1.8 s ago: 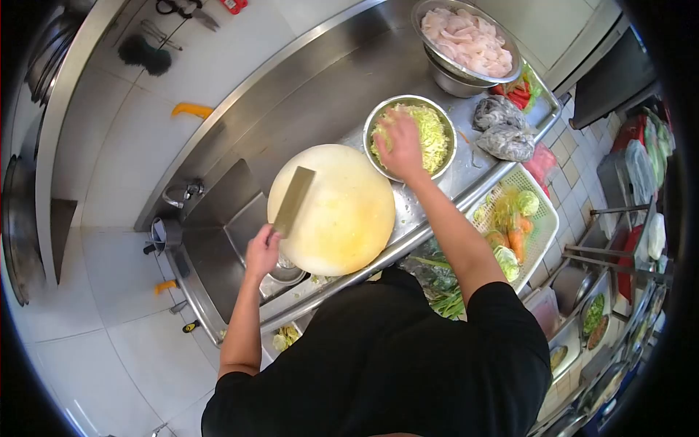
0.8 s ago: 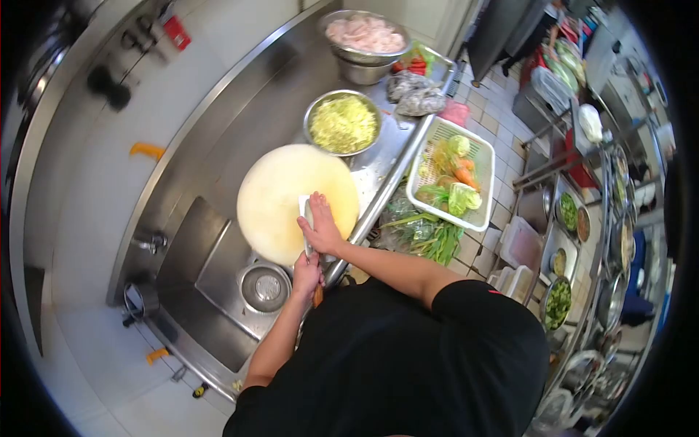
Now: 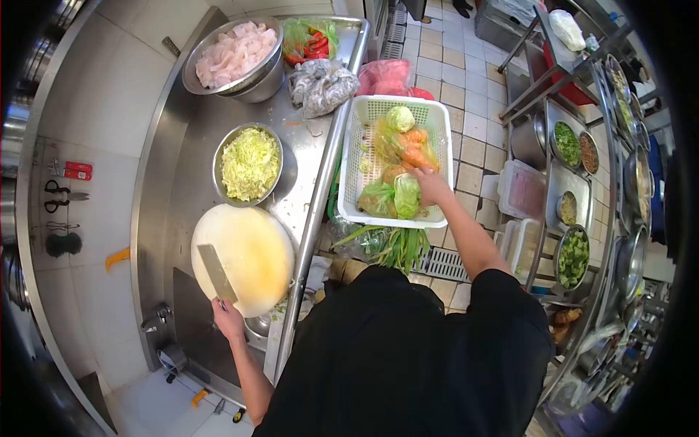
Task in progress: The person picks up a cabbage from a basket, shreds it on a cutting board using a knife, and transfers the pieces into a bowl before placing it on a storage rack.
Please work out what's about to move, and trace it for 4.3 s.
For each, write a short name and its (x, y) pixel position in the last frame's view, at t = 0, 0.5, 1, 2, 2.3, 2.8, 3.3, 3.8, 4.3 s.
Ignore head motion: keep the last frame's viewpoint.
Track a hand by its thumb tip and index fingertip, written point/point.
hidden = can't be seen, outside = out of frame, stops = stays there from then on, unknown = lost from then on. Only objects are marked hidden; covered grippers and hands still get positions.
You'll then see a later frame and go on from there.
cleaver with wooden handle: (217, 275) (221, 281) (212, 294) (214, 297) (231, 296) (223, 291) (226, 290) (214, 337) (208, 383)
green cabbage: (406, 196) (357, 166) (223, 286) (248, 280) (249, 278) (248, 273) (252, 277) stops
cabbage stem end: hidden hidden hidden hidden hidden hidden (187, 330) (187, 330) (205, 343)
left hand: (224, 298)/(221, 297) (230, 303)/(227, 299) (223, 315)/(221, 311) (228, 324)/(226, 320) (244, 330)/(236, 320) (232, 319)/(230, 313) (238, 320)/(234, 312) (225, 356)/(224, 351) (222, 394)/(224, 391)
right hand: (426, 200)/(416, 169) (374, 164)/(362, 159) (234, 287)/(208, 286) (250, 291)/(234, 263) (244, 284)/(238, 257) (240, 278)/(240, 257) (255, 282)/(250, 259) (227, 291)/(205, 270) (237, 310)/(225, 305)

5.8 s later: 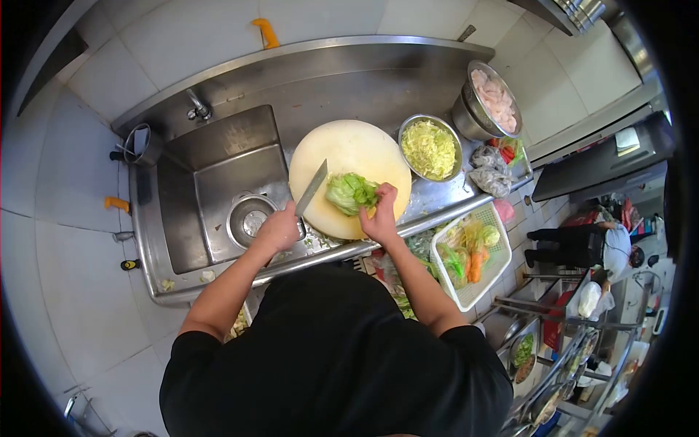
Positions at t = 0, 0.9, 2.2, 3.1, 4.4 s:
cleaver with wooden handle: (310, 190) (353, 180) (326, 180) (322, 198) (332, 201)
green cabbage: (352, 193) (354, 189) (355, 200) (343, 207) (345, 206)
left hand: (296, 220)/(290, 212) (330, 208)/(325, 201) (310, 197)/(304, 188) (303, 222)/(298, 215) (312, 226)/(305, 219)
right hand: (360, 208)/(372, 188) (361, 206)/(362, 190) (359, 203)/(363, 190) (349, 202)/(348, 196) (346, 204)/(346, 199)

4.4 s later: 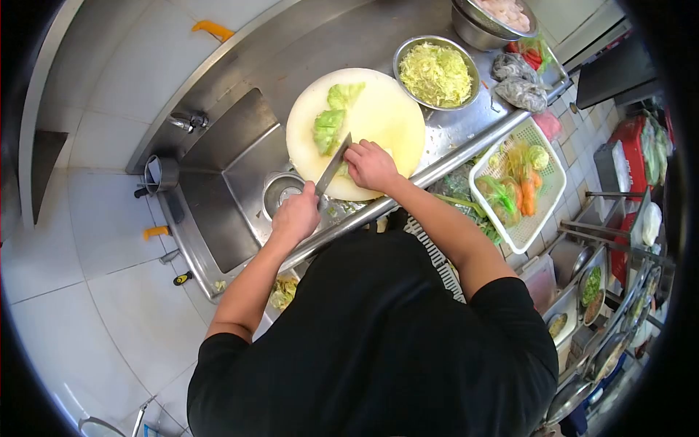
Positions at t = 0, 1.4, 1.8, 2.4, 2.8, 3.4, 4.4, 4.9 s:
left hand: (317, 200)/(310, 194) (328, 200)/(319, 194) (329, 201)/(320, 198) (333, 201)/(324, 198) (333, 202)/(324, 198) (330, 195)/(321, 191) (321, 192)/(314, 187) (327, 196)/(319, 192)
right hand: (352, 164)/(350, 159) (358, 167)/(356, 157) (361, 168)/(361, 161) (362, 169)/(362, 162) (364, 168)/(363, 159) (365, 165)/(363, 154) (360, 176)/(356, 166) (359, 174)/(356, 167)

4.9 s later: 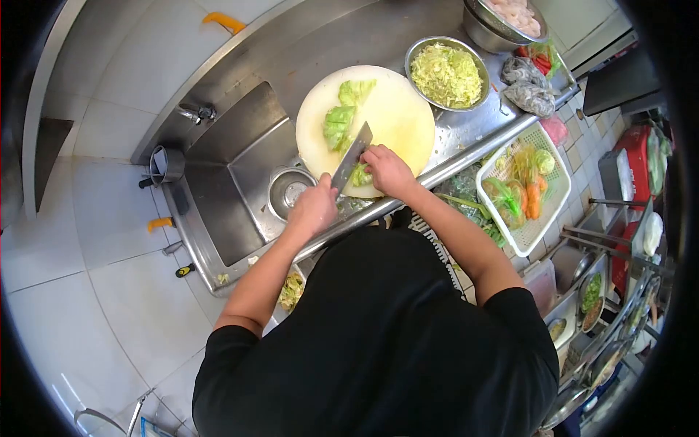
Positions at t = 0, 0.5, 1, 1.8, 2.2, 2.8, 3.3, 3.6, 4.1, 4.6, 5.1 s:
green cabbage: (363, 173) (365, 173) (367, 174) (370, 173) (373, 167) (371, 156) (367, 168) (365, 172) (369, 161) (365, 164) (362, 163)
right hand: (369, 171)/(366, 164) (370, 169)/(368, 164) (371, 168)/(370, 163) (374, 174)/(372, 162) (369, 182)/(372, 167) (371, 166)/(377, 157) (379, 160)/(376, 159) (376, 164)/(374, 158) (367, 167)/(375, 159) (372, 154)/(374, 156) (366, 161)/(368, 158)

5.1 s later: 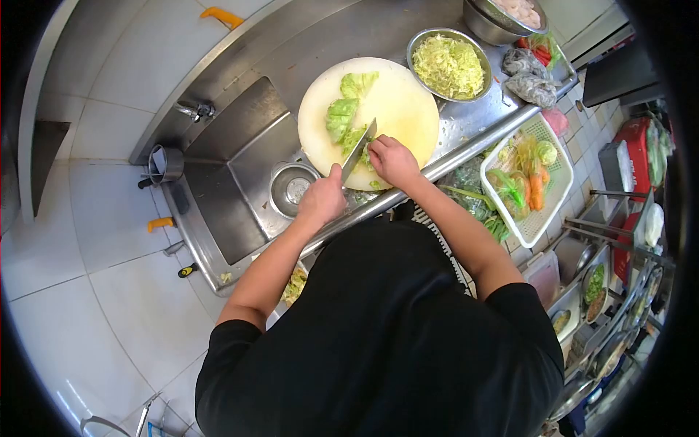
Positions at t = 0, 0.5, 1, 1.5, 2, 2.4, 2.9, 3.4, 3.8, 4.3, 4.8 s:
cleaver with wooden handle: (357, 153) (357, 154) (359, 155) (361, 153) (365, 153) (368, 155) (370, 157) stops
left hand: (341, 184)/(334, 177) (340, 186)/(334, 179) (342, 184)/(334, 176) (347, 185)/(338, 178) (348, 185)/(340, 178) (351, 188)/(344, 180) stops
right hand: (371, 153)/(372, 150) (370, 155)/(371, 150) (371, 156)/(373, 151) (374, 157)/(375, 152) (380, 161)/(380, 154) (380, 159)/(381, 154) (382, 157)/(383, 154) (385, 160)/(386, 158) (385, 163)/(386, 161) (387, 165)/(390, 163) (396, 163)/(397, 160)

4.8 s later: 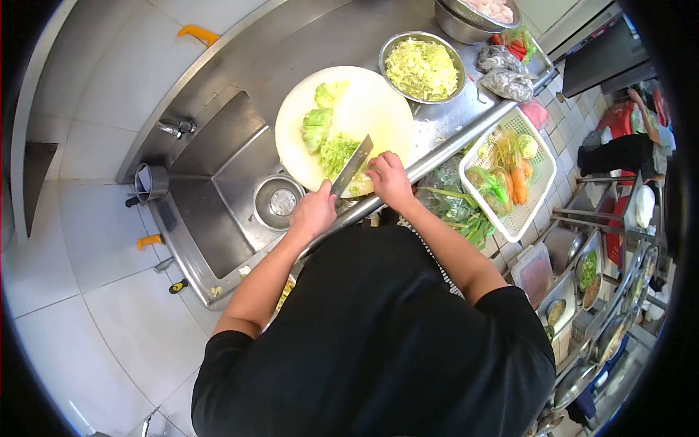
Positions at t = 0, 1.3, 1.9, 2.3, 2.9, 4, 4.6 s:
cleaver with wooden handle: (351, 167) (348, 172) (355, 167) (360, 169) (372, 171) (309, 188) (367, 181)
green cabbage: (343, 160) (340, 156) (340, 156) (341, 155) (348, 155) (322, 153) (368, 146)
left hand: (333, 195)/(326, 190) (329, 203)/(323, 197) (336, 201)/(328, 196) (342, 202)/(334, 197) (356, 205)/(345, 199) (317, 206)/(316, 206) (376, 194)/(373, 187)
right hand: (372, 169)/(372, 165) (366, 168)/(366, 166) (370, 172)/(370, 169) (377, 171)/(376, 168) (388, 172)/(387, 167) (314, 171)/(327, 136) (356, 158)/(382, 127)

